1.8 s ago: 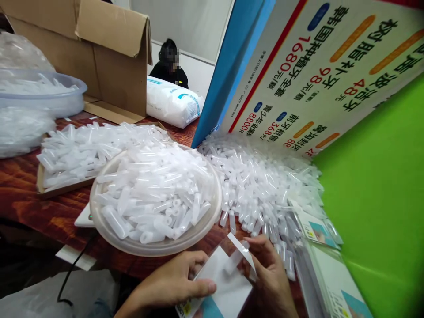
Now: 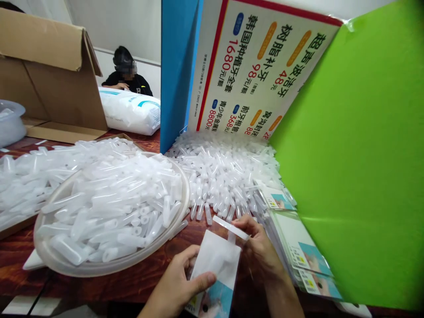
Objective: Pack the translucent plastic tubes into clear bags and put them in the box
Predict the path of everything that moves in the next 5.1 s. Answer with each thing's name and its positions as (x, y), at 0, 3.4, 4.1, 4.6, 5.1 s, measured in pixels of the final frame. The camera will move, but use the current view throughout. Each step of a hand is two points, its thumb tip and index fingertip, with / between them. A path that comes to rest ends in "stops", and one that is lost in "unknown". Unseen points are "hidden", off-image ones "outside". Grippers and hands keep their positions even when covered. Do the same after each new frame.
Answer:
clear bag with white and teal card: (300, 244) (212, 279) (200, 265) (187, 268) (174, 270)
left hand: (220, 277)/(216, 261) (206, 299)/(198, 272) (195, 286)/(198, 275) unknown
right hand: (234, 231)/(238, 230) (225, 239)/(220, 245) (225, 238)/(218, 236) (191, 270)/(199, 268) (165, 207)/(156, 215)

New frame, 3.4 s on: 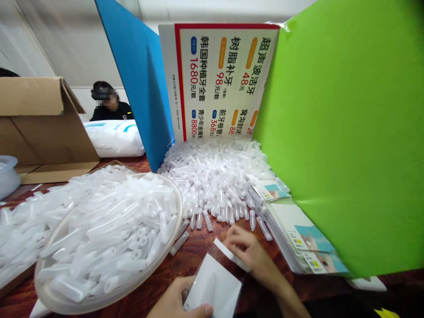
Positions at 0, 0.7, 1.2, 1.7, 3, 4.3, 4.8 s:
clear bag with white and teal card: (215, 287) (205, 274) (194, 278) (182, 283) outside hidden hidden
clear bag with white and teal card: (298, 228) (298, 228) (298, 228) (298, 228) (298, 228) (214, 256) (214, 268)
translucent plastic tube: hidden hidden hidden hidden (262, 231) (262, 231) (238, 227)
left hand: (212, 309)/(206, 284) (196, 298)/(203, 286) unknown
right hand: (222, 243)/(221, 250) (220, 242)/(215, 242) (189, 282)/(199, 278) (160, 225)/(152, 234) outside (251, 278)/(239, 266) (236, 223)/(237, 208)

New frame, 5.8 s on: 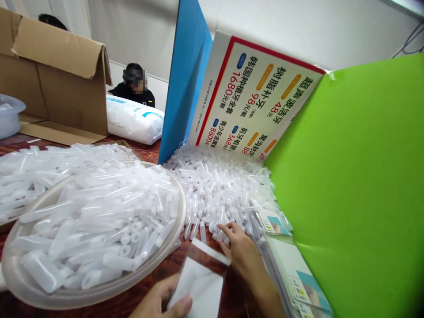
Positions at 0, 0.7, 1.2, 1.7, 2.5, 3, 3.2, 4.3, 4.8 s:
clear bag with white and teal card: hidden (192, 305) (187, 299) (174, 308) outside (180, 315) (205, 313) (190, 284) outside
translucent plastic tube: (222, 237) (213, 243) hidden hidden hidden hidden hidden hidden hidden
right hand: (222, 239)/(215, 229) (218, 237)/(220, 226) (193, 236)/(192, 243) (133, 234)/(125, 235) (195, 263)/(188, 274) (198, 258)/(188, 261) (222, 260)/(219, 259) (204, 262)/(202, 257) outside

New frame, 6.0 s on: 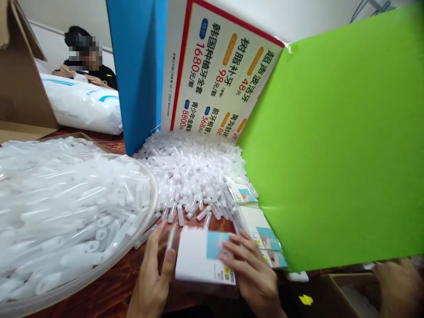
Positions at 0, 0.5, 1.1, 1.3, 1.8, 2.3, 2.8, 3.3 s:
clear bag with white and teal card: (204, 256) (185, 245) (182, 270) (185, 276) (184, 285) (177, 269) (176, 267) hidden
translucent plastic tube: (207, 221) (207, 221) (207, 223) (210, 224) (183, 262) (172, 258) hidden hidden
translucent plastic tube: hidden hidden hidden hidden hidden (203, 216) (189, 237) hidden
left hand: (170, 244)/(165, 222) (165, 255)/(177, 247) (175, 274)/(176, 262) (176, 288)/(177, 271) (172, 309)/(181, 280) (167, 276)/(175, 255) (158, 294)/(171, 265) unknown
right hand: (231, 260)/(220, 258) (205, 253)/(197, 244) (206, 220)/(205, 206) (209, 221)/(208, 209) (190, 248)/(195, 250) (201, 214)/(199, 212) (193, 229)/(192, 224) (151, 193)/(155, 200)

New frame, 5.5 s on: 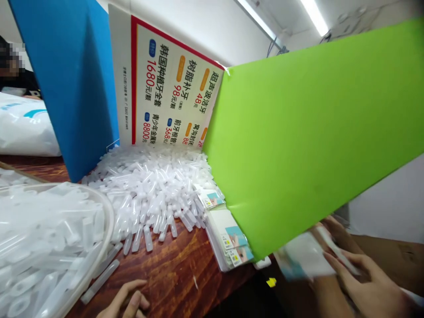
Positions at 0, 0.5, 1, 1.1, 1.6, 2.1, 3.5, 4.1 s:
clear bag with white and teal card: (227, 230) (227, 235) (227, 241) (220, 245) (123, 295) (117, 308) outside outside
translucent plastic tube: hidden hidden hidden hidden (174, 229) (177, 240) (114, 317) hidden
translucent plastic tube: hidden hidden hidden hidden hidden hidden (170, 245) (128, 308)

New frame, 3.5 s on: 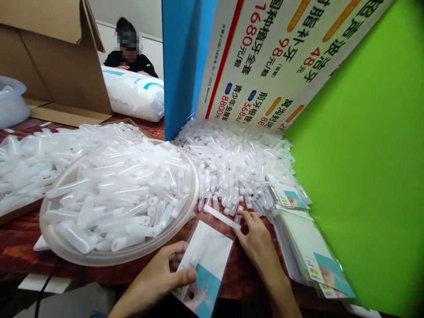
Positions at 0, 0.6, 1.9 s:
clear bag with white and teal card: (204, 267) (205, 273) (196, 271)
translucent plastic tube: (237, 221) (211, 253) hidden
left hand: (201, 274)/(201, 266) (194, 277)/(195, 275) (185, 284)/(193, 262)
right hand: (237, 221)/(235, 216) (220, 244)/(217, 239) (202, 189)/(202, 169)

